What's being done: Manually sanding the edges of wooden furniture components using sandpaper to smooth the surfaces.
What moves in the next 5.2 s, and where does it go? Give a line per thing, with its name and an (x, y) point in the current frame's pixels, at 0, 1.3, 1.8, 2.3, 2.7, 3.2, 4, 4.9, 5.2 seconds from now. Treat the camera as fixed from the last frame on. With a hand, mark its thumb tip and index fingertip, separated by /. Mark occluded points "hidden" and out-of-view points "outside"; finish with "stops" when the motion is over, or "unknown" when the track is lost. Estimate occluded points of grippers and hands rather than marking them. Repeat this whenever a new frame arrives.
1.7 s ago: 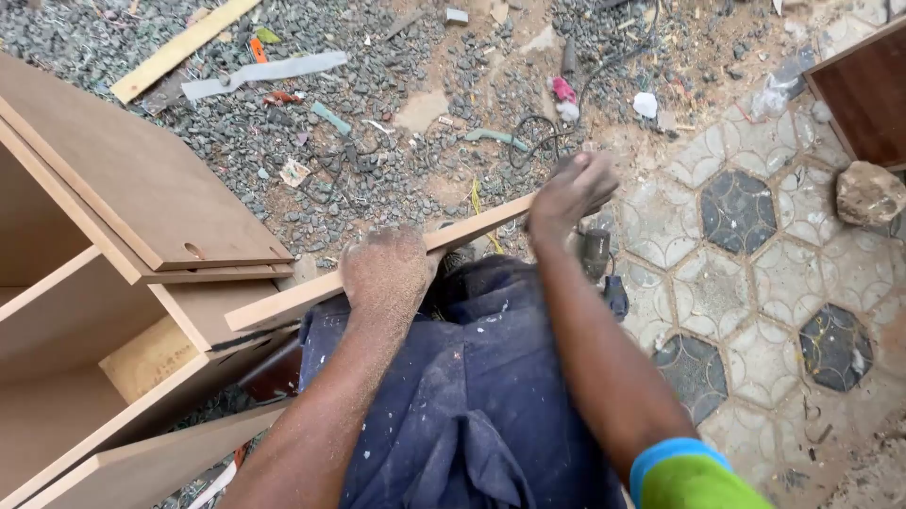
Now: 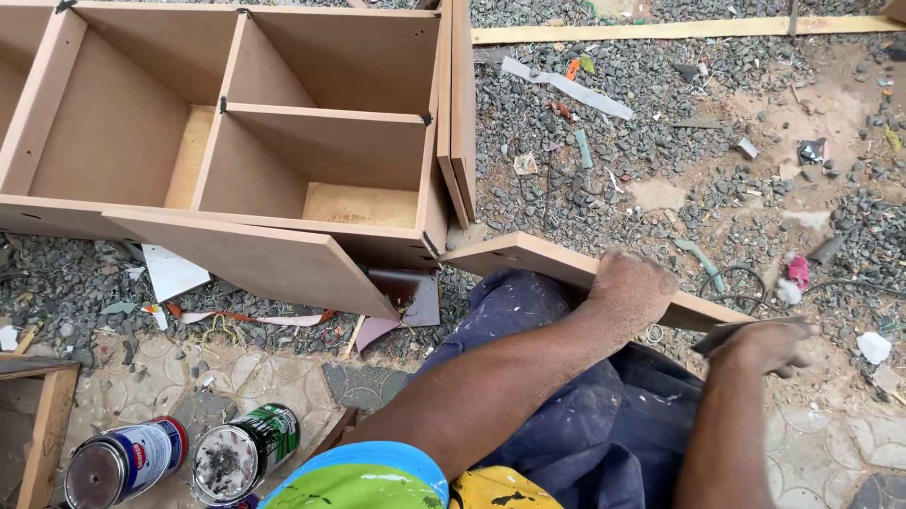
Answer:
light brown MDF panel: (595, 283) (618, 297) (624, 293) (625, 302) (625, 307) (629, 299) stops
folded gray and teal sandpaper: (722, 336) (755, 351) (761, 358) (765, 363) (808, 380) (808, 373) (810, 371) (815, 366) (701, 339)
left hand: (649, 292)/(639, 292) (644, 310)/(622, 291) (644, 313)/(624, 293) (648, 317)/(627, 296) (649, 314)/(626, 293) (645, 318)/(623, 296) (647, 315)/(627, 295) (643, 317)/(624, 295) (639, 313)/(619, 295)
right hand: (809, 324)/(793, 349) (719, 352)/(758, 333) (738, 358)/(773, 347) (751, 362)/(781, 352) (777, 366)/(802, 359) (774, 363)/(800, 357) (775, 361)/(798, 355) (778, 361)/(796, 356) (692, 346)/(721, 323)

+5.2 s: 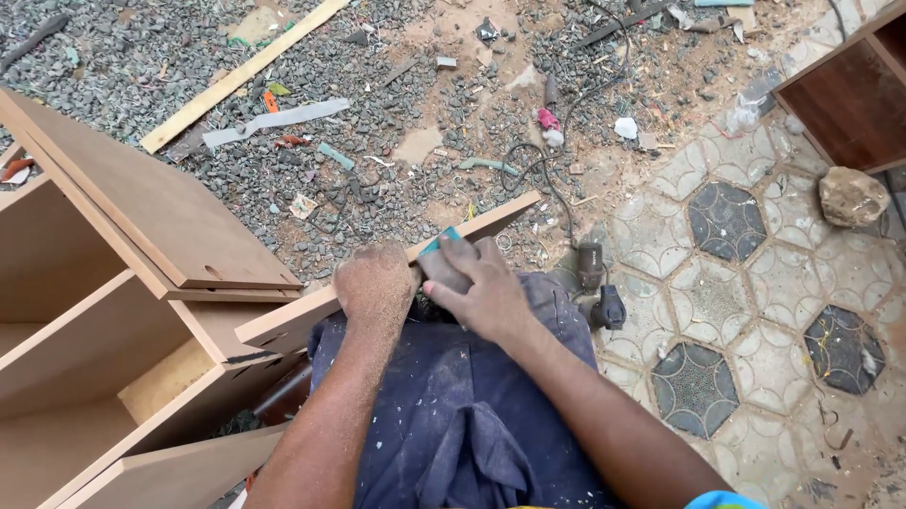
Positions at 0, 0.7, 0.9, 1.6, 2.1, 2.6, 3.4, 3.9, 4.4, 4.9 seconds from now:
light brown MDF panel: (394, 269) (397, 269) (394, 264) (389, 265) (391, 268) (389, 268) (395, 257) (414, 287) stops
folded gray and teal sandpaper: (442, 260) (556, 182) hidden hidden hidden (494, 177) (381, 226) (404, 285) (436, 203) (461, 199)
left hand: (407, 273)/(386, 273) (415, 273)/(390, 273) (412, 272)/(390, 272) (395, 269)/(384, 273) (386, 282)/(365, 280) (266, 257)/(290, 280) (300, 227)/(334, 254) (311, 239)/(337, 268) (331, 240)/(367, 275) (348, 245)/(382, 272)
right hand: (433, 275)/(450, 234) (522, 186)/(533, 189) (479, 203)/(490, 217) (486, 199)/(479, 209) (426, 208)/(430, 197) (480, 182)/(484, 177) (373, 222)/(393, 203) (336, 255)/(337, 258) (433, 189)/(446, 187) (449, 196)/(462, 196)

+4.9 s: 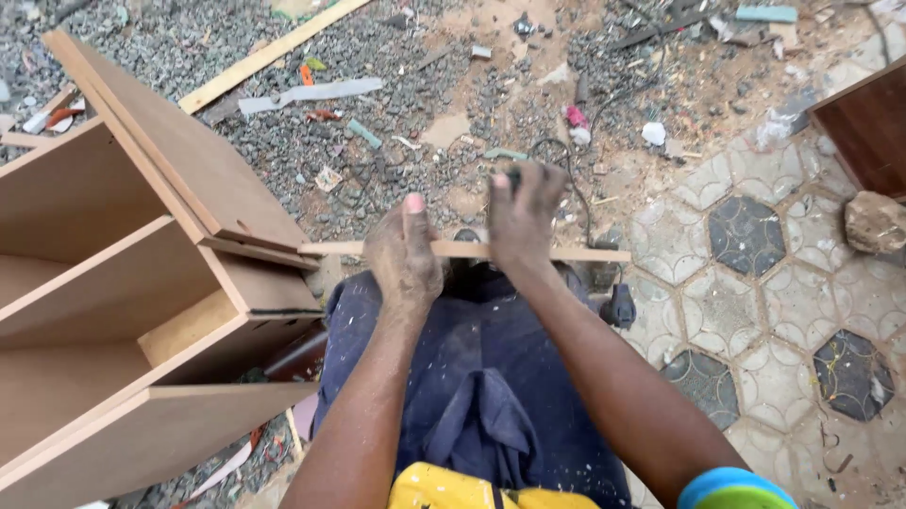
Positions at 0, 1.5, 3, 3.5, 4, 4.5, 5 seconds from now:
light brown MDF panel: (460, 252) (463, 268) (508, 255) (523, 248) (504, 261) (489, 249) (484, 260)
folded gray and teal sandpaper: (511, 181) (509, 246) hidden hidden hidden (580, 213) (572, 215)
left hand: (406, 208)/(430, 240) (361, 253)/(377, 275) (403, 240)/(414, 266) (447, 232)/(458, 259) (447, 217)/(465, 245) (444, 203)/(469, 219) (444, 228)/(446, 255)
right hand: (501, 175)/(512, 178) (524, 251)/(500, 245) (571, 199)/(572, 208) (556, 187)/(548, 205) (572, 182)/(556, 196) (581, 194)/(581, 196) (543, 211)/(561, 213)

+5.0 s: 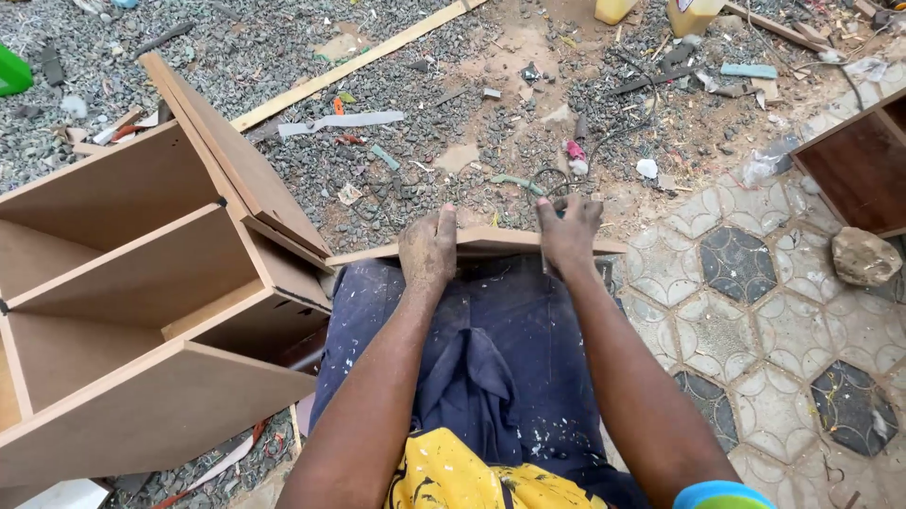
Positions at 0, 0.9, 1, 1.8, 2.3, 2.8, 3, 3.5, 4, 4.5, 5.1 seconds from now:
folded gray and teal sandpaper: (556, 208) (519, 246) (515, 245) (486, 245) (520, 241) (508, 239) (476, 240) (554, 248) (573, 244) (509, 223) (546, 222)
left hand: (448, 210)/(450, 241) (489, 234)/(469, 243) (486, 232)/(473, 237) (477, 236)/(487, 227) (476, 232)/(486, 225) (476, 232)/(485, 227) (479, 233)/(488, 227) (476, 234)/(485, 229) (473, 233)/(483, 229) (459, 230)/(473, 226) (440, 238)/(434, 219)
right hand: (531, 203)/(548, 208) (506, 272)/(522, 222) (500, 274)/(524, 224) (476, 276)/(490, 236) (495, 265)/(511, 228) (489, 273)/(500, 231) (472, 276)/(482, 234) (531, 267)/(542, 236) (548, 256)/(580, 225) (494, 231)/(524, 201) (524, 258)/(541, 208)

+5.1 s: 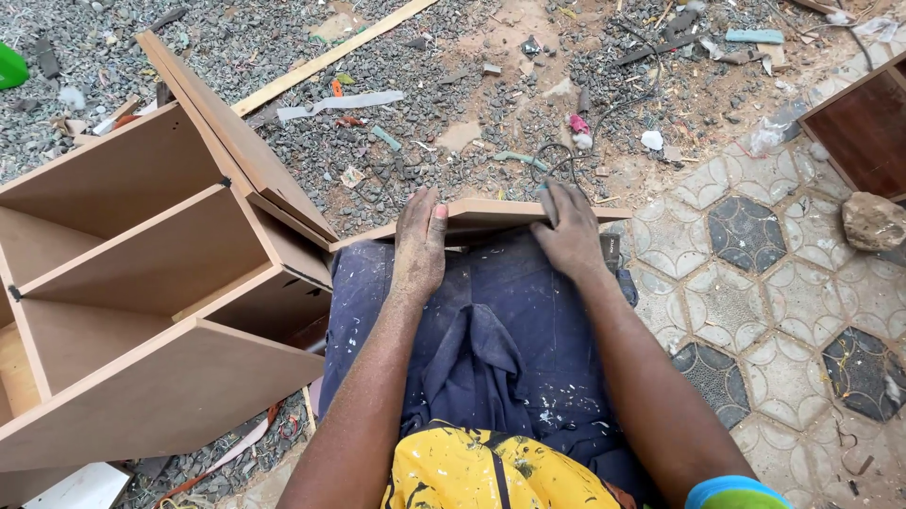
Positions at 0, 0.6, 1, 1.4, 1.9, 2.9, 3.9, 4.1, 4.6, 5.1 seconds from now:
light brown MDF panel: (481, 222) (482, 220) (485, 211) (482, 214) (473, 215) (405, 201) (442, 229) (441, 224) (437, 232) (456, 230)
folded gray and teal sandpaper: (549, 194) (507, 200) (527, 189) (551, 179) (486, 190) (496, 199) (476, 180) (515, 203) (512, 197) (524, 197)
left hand: (443, 207)/(437, 191) (507, 221)/(477, 191) (469, 219)/(457, 192) (479, 221)/(465, 210) (475, 223)/(470, 211) (436, 183)/(433, 181) (466, 217)/(462, 210) (483, 212)/(473, 204) (483, 222)/(481, 219) (479, 225)/(477, 224)
right hand: (527, 230)/(543, 181) (502, 225)/(509, 174) (509, 207)/(525, 165) (536, 209)/(539, 162) (491, 211)/(465, 178) (495, 219)/(494, 187) (491, 218)/(474, 170) (528, 227)/(507, 185) (511, 198)/(510, 181) (530, 158)/(521, 166)

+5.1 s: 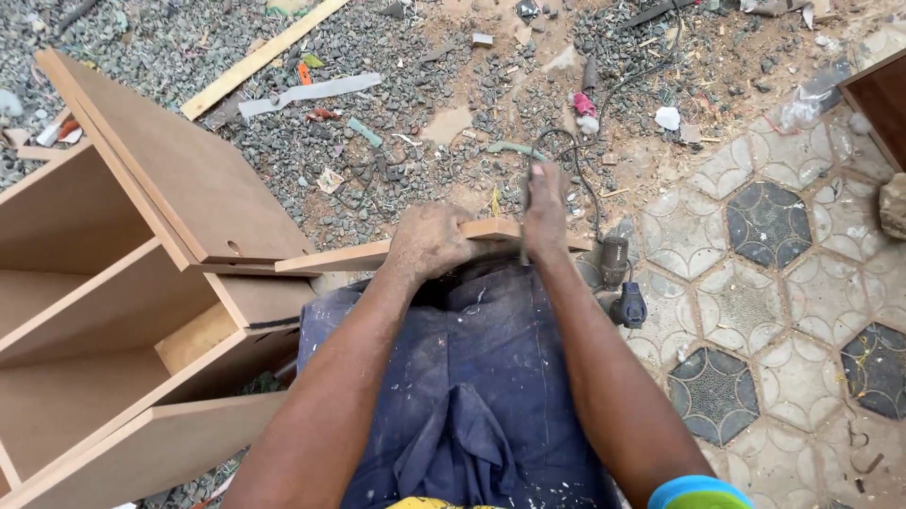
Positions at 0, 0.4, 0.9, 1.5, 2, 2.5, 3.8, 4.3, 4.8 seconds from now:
light brown MDF panel: (446, 247) (442, 245) (428, 250) (430, 257) (414, 268) (432, 254) (452, 243) (456, 248) (452, 253)
folded gray and teal sandpaper: (527, 205) (514, 190) (520, 220) (454, 219) (455, 228) (486, 222) (445, 212) (440, 220) (492, 208)
left hand: (473, 243)/(471, 236) (486, 256)/(476, 242) (493, 263)/(474, 250) (481, 270)/(460, 251) (488, 265)/(457, 256) (446, 185)/(444, 193) (401, 186)/(407, 201) (426, 208)/(434, 197) (437, 233)/(452, 244)
right hand: (534, 157)/(522, 162) (507, 155)/(495, 164) (513, 178)/(514, 192) (473, 165)/(468, 174) (431, 203)/(434, 192) (489, 172)/(469, 173) (456, 179)/(450, 196) (467, 162)/(447, 187) (513, 164)/(494, 184)

